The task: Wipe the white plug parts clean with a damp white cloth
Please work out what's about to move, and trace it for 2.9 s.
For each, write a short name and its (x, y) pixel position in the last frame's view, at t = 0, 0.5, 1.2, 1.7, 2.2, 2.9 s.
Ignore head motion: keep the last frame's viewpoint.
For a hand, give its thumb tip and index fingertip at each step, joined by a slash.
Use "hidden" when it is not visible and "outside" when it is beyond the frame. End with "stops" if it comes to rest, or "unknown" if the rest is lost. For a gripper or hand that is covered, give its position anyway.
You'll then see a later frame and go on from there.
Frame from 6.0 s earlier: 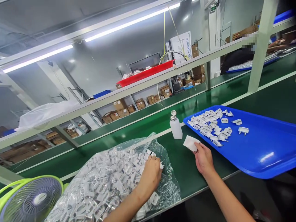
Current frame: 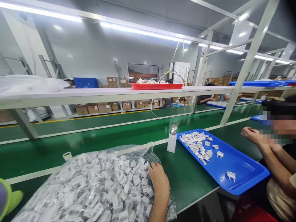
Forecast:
white cloth: hidden hidden (216, 204) (186, 192) (185, 185) (200, 208)
white plug part: hidden hidden (180, 182) (182, 192) (182, 190) (188, 191)
left hand: (156, 171)/(159, 166) (159, 175)/(165, 175) (179, 185)/(178, 177) (181, 193)/(188, 197) (177, 192)/(186, 188) (182, 193)/(187, 185)

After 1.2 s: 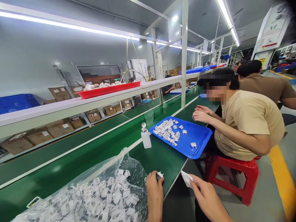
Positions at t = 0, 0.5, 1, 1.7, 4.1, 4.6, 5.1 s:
white cloth: (187, 179) (166, 183) (163, 177) (177, 190) (189, 199) (190, 185) hidden
white plug part: (160, 176) (163, 185) (163, 182) (166, 181) (184, 208) (182, 200) (181, 194)
left hand: (160, 179)/(158, 172) (162, 186)/(168, 186) (159, 187)/(166, 178) (162, 186)/(165, 176) (181, 206)/(181, 200) unknown
right hand: (189, 179)/(184, 176) (170, 187)/(162, 178) (167, 180)/(162, 183) (181, 188)/(173, 183) (199, 206)/(190, 186) (196, 194)/(188, 186) unknown

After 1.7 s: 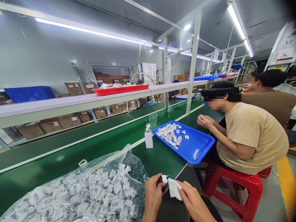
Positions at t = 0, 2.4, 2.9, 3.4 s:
white cloth: (174, 189) (185, 193) (187, 183) hidden
white plug part: (165, 179) (180, 199) (179, 193) (178, 188)
left hand: (160, 183)/(164, 174) (177, 198)/(177, 192) unknown
right hand: (178, 187)/(171, 182) (193, 200)/(186, 182) (192, 191)/(185, 185) unknown

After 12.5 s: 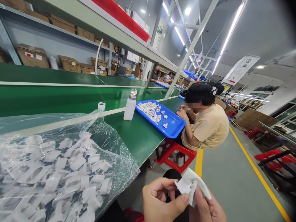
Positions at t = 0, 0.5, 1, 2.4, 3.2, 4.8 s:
white cloth: hidden (191, 170) (182, 189) (180, 166) (187, 172) (199, 147)
white plug part: (184, 187) (176, 180) (174, 175) (179, 176) (179, 178) (184, 146)
left hand: (189, 195)/(180, 185) (178, 182)/(174, 182) (180, 181)/(171, 175) (181, 182)/(175, 174) (176, 181)/(177, 175) (187, 144)/(179, 149)

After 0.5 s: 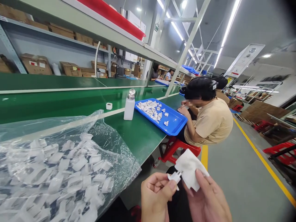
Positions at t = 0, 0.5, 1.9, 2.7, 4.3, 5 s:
white cloth: (191, 168) (182, 187) (180, 163) (186, 170) (200, 143) (199, 144)
white plug part: (174, 178) (172, 173) (178, 174) (179, 176) (182, 144) (174, 123)
left hand: (176, 180)/(173, 180) (178, 179)/(170, 173) (181, 180)/(175, 171) (176, 179)/(176, 173) (186, 141)/(180, 146) (177, 135)/(176, 131)
right hand: (196, 173)/(187, 168) (190, 183)/(178, 175) (187, 168)/(179, 164) (190, 179)/(182, 161) (203, 141)/(194, 139) (203, 140)/(191, 140)

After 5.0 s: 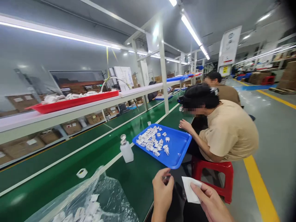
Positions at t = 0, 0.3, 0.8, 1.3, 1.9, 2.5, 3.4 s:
white cloth: (191, 189) (160, 200) (136, 190) (137, 187) (136, 183) (139, 176) (140, 187)
white plug part: hidden hidden hidden hidden (110, 217) (132, 199) (142, 202)
left hand: (171, 176)/(172, 169) (144, 210)/(145, 196) (107, 221)/(105, 202) outside/(105, 203) outside/(113, 216) (128, 200)/(133, 199) (140, 210)/(139, 199)
right hand: (192, 183)/(185, 182) (160, 197)/(157, 195) (136, 188)/(136, 188) (137, 184)/(138, 184) (137, 181)/(137, 182) (140, 176)/(139, 176) (141, 184)/(142, 192)

